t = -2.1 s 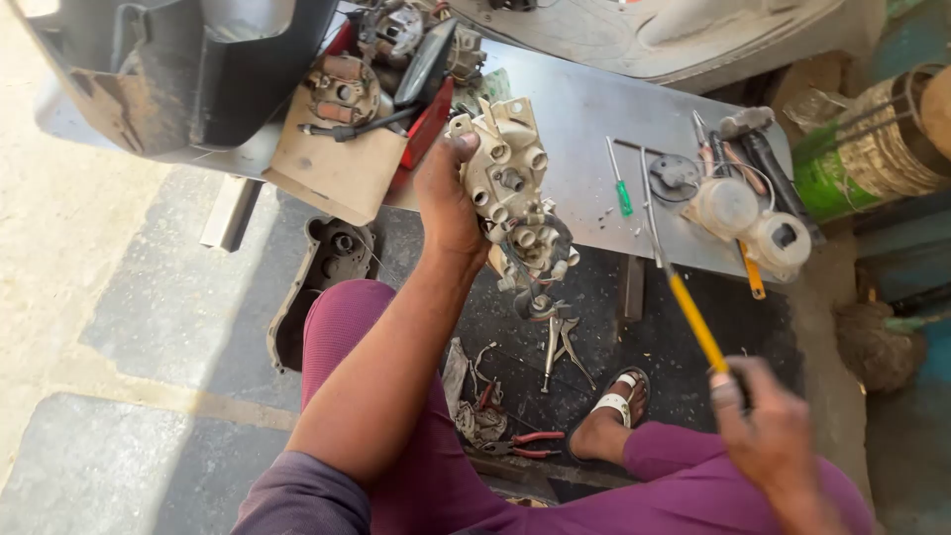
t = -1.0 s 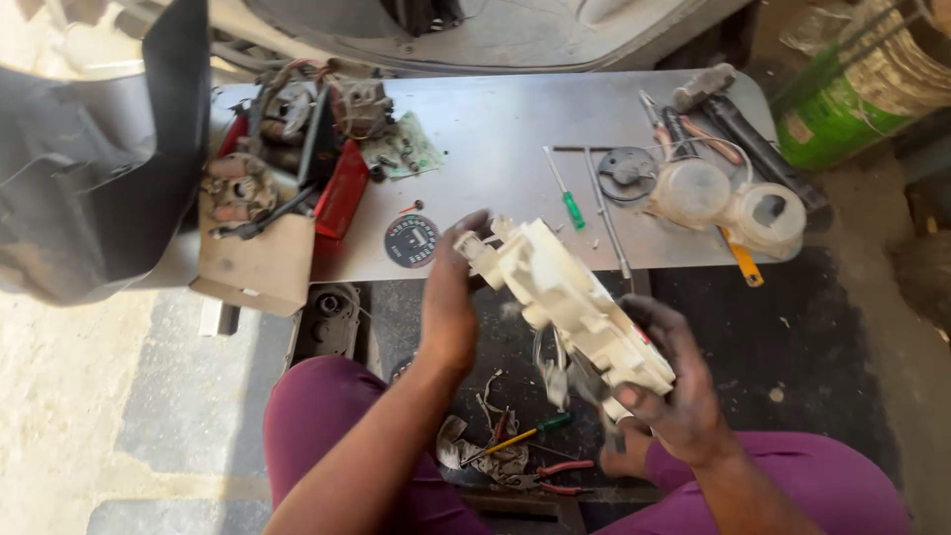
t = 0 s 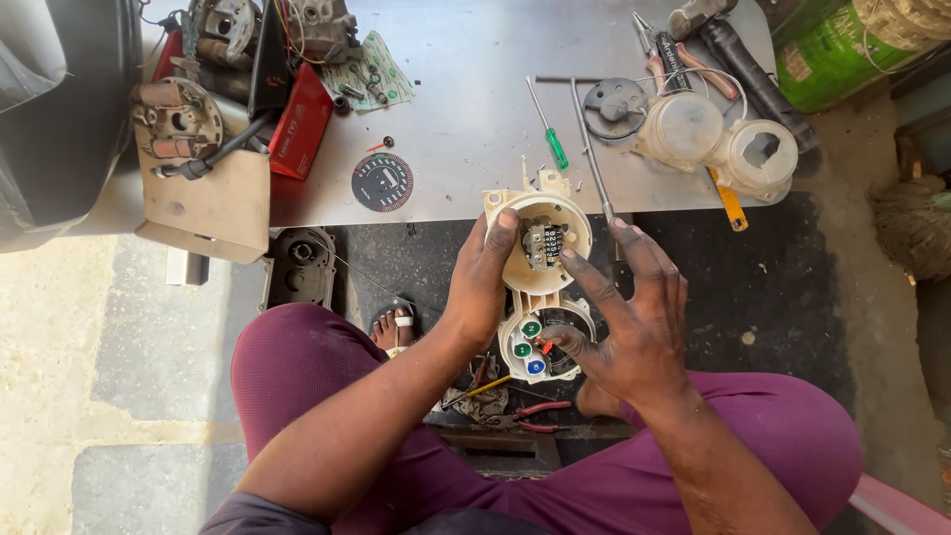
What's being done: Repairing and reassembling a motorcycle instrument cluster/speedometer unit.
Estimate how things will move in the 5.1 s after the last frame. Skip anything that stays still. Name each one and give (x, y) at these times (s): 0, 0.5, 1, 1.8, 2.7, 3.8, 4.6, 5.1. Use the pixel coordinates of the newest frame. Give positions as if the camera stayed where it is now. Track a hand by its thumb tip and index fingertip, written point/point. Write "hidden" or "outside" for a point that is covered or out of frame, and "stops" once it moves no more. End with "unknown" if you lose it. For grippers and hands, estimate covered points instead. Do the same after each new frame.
white instrument cluster housing: (541, 290) (544, 295) (523, 260) (501, 243) (576, 284) (268, 106) (285, 98) (373, 147)
black speedometer dial face: (382, 181) (382, 181) (382, 181) (382, 181) (382, 181) (382, 181) (412, 216) (613, 160)
left hand: (504, 216)/(528, 207) (503, 221)/(537, 214) (439, 202)/(499, 186) (402, 201)/(448, 179) (402, 172)/(496, 167) (83, 223)/(183, 128) (104, 187)/(207, 117) (183, 199)/(279, 134)
right hand: (542, 335)/(567, 256) (556, 327)/(598, 241) (602, 305)/(612, 243) (564, 330)/(611, 257) (621, 349)/(715, 264) (625, 217)/(639, 192) (419, 231)/(409, 213) (675, 214)/(683, 163)

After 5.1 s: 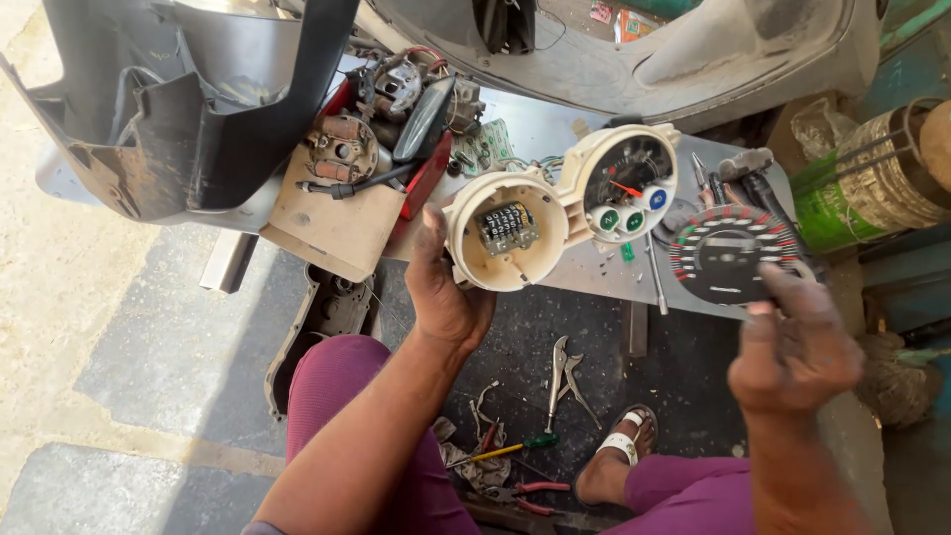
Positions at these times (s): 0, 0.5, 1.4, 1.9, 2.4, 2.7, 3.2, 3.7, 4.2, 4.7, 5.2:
white instrument cluster housing: (562, 208) (642, 299) (659, 324) (661, 327) (663, 327) (661, 327) (661, 329) (659, 330) (649, 310) (514, 162) (529, 176)
black speedometer dial face: (731, 256) (688, 338) (652, 324) (661, 319) (653, 321) (652, 321) (650, 321) (650, 321) (622, 306) (479, 183) (488, 193)
left hand: (419, 212)/(481, 183) (542, 266)/(581, 257) (578, 287)/(607, 293) (578, 285)/(610, 296) (577, 285)/(613, 296) (575, 286)/(609, 298) (571, 288)/(607, 300) (570, 289)/(604, 301) (558, 270)/(589, 291) (389, 180)/(454, 156) (397, 183)/(466, 172)
right hand: (768, 302)/(779, 268) (710, 355)/(731, 328) (669, 346)/(673, 326) (637, 363)/(651, 315) (620, 364)/(647, 317) (620, 365)/(647, 317) (618, 367)/(643, 318) (619, 368)/(644, 317) (720, 340)/(735, 318) (616, 270)/(618, 259) (583, 270)/(586, 260)

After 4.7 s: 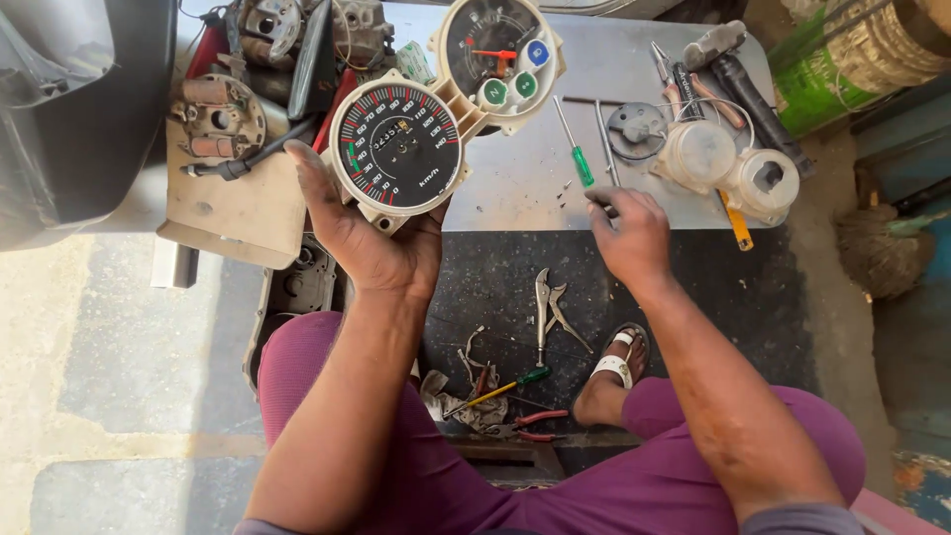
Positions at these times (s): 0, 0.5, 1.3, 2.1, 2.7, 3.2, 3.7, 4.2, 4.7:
white instrument cluster housing: (441, 107) (461, 122) (500, 150) (552, 192) (605, 259) stops
black speedometer dial face: (397, 146) (418, 158) (451, 178) (505, 218) (573, 274) stops
tiny dark screw: hidden hidden (554, 214) (598, 260) (587, 278) stops
left hand: (282, 162)/(364, 111) (293, 164)/(385, 129) (340, 169)/(428, 143) (406, 192)/(486, 177) (510, 237)/(550, 233) (532, 241)/(559, 234) (524, 241)/(557, 239) (516, 240)/(556, 240) (515, 241)/(557, 244)
right hand: (596, 206)/(596, 193) (561, 211)/(563, 199) (565, 225)/(566, 211) (610, 269)/(608, 257) (594, 291)/(598, 273) (594, 292)/(596, 271) (596, 288)/(598, 272) stops

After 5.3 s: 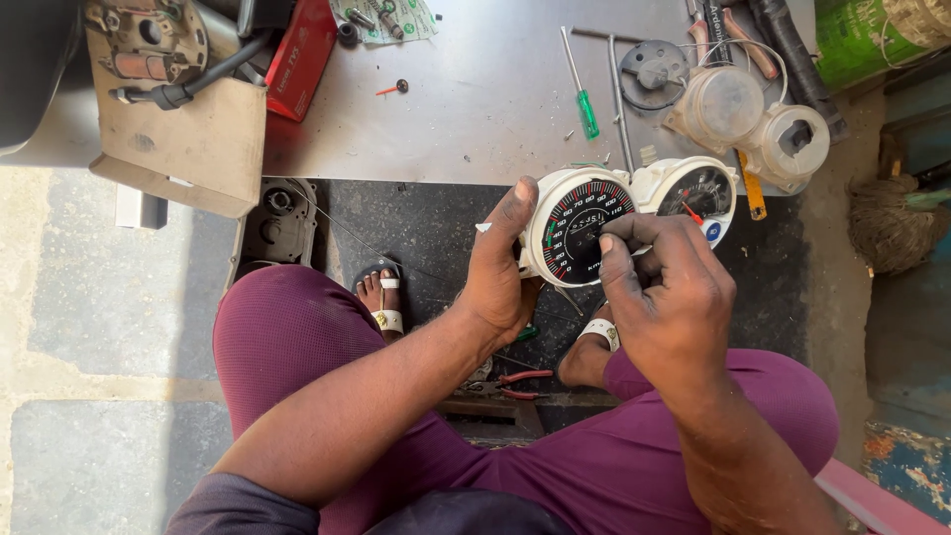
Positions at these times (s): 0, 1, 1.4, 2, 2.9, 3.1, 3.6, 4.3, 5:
white instrument cluster housing: (624, 217) (621, 214) (620, 218) (621, 218) (627, 217) (612, 205) (570, 179) (600, 188) (598, 189)
black speedometer dial face: (588, 230) (576, 228) (574, 232) (571, 231) (574, 232) (555, 218) (518, 194) (542, 203) (540, 204)
left hand: (515, 188)/(571, 195) (497, 186)/(558, 193) (498, 188)/(557, 189) (497, 188)/(556, 192) (493, 184)/(557, 194) (470, 172)/(545, 184) (435, 163)/(504, 170) (460, 167)/(531, 177) (456, 174)/(529, 177)
right hand: (607, 243)/(618, 229) (687, 253)/(677, 236) (577, 281)/(612, 201) (568, 283)/(616, 207) (586, 274)/(652, 201) (637, 316)/(630, 334) (533, 360)/(512, 355) (525, 366)/(511, 367) (533, 358)/(513, 347)

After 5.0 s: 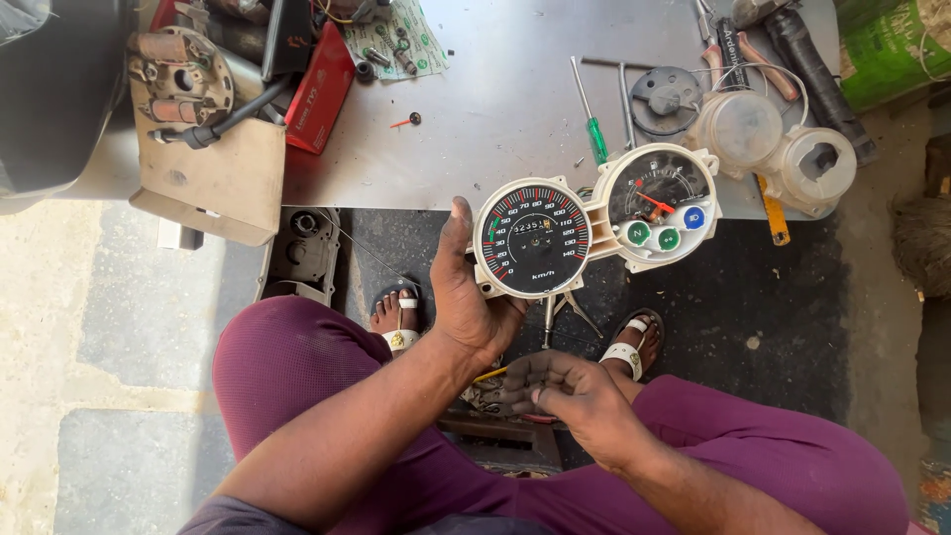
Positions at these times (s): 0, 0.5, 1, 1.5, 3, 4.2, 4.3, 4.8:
white instrument cluster housing: (594, 223) (602, 232) (616, 248) (624, 277) (627, 299) (632, 304) stops
black speedometer dial face: (535, 238) (545, 245) (558, 261) (576, 286) (590, 306) stops
left hand: (448, 208)/(525, 209) (460, 210)/(536, 217) (479, 225)/(549, 236) (505, 245)/(558, 257) (528, 264)/(575, 279) (521, 264)/(573, 276) stops
right hand: (532, 389)/(513, 375) (535, 400)/(531, 391) (581, 390)/(566, 382) (617, 326)/(623, 305) (600, 323)/(609, 304) (612, 327)/(616, 304) (612, 326)/(615, 303) (615, 332)/(617, 308)

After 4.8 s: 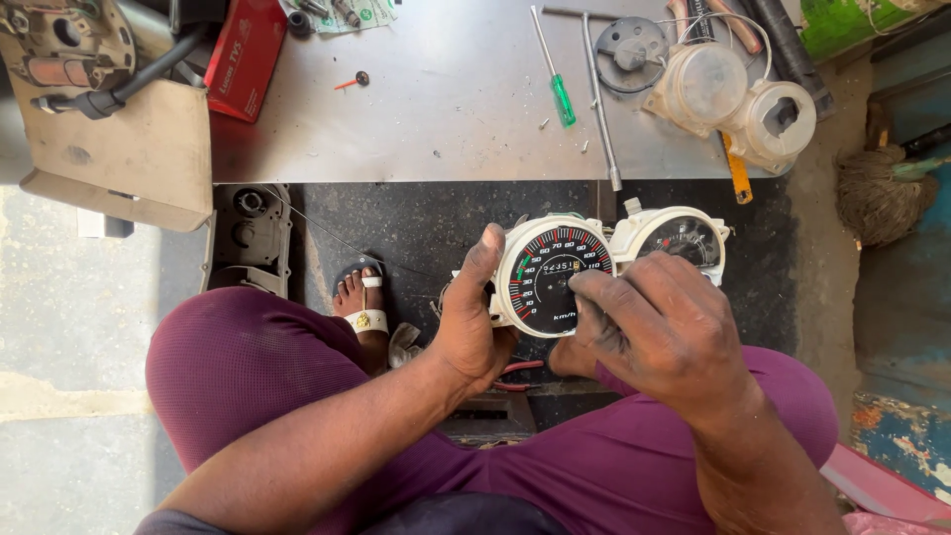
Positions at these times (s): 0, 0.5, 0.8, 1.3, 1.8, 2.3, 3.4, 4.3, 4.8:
white instrument cluster housing: (606, 267) (605, 259) (578, 220) (608, 245) (606, 254) (605, 260) (600, 268) stops
black speedometer dial face: (560, 278) (557, 270) (523, 234) (557, 254) (559, 265) (566, 271) (572, 285) stops
tiny dark screw: (571, 282) (571, 273) (536, 238) (571, 260) (572, 270) hidden hidden hidden hidden
left hand: (482, 233)/(535, 237) (477, 226)/(529, 229) (430, 202)/(504, 202) (472, 214)/(532, 219) (479, 223)/(538, 230) (489, 229)/(548, 237) (516, 245)/(548, 227) (513, 245)/(547, 231) (507, 240)/(550, 237)
right hand: (583, 303)/(584, 278) (619, 295)/(623, 267) (648, 304)/(629, 276) (625, 305)/(620, 293) (593, 292)/(598, 270) (572, 299)/(578, 281) (571, 305)/(579, 290) (563, 303)/(578, 288) (569, 306)/(569, 288)

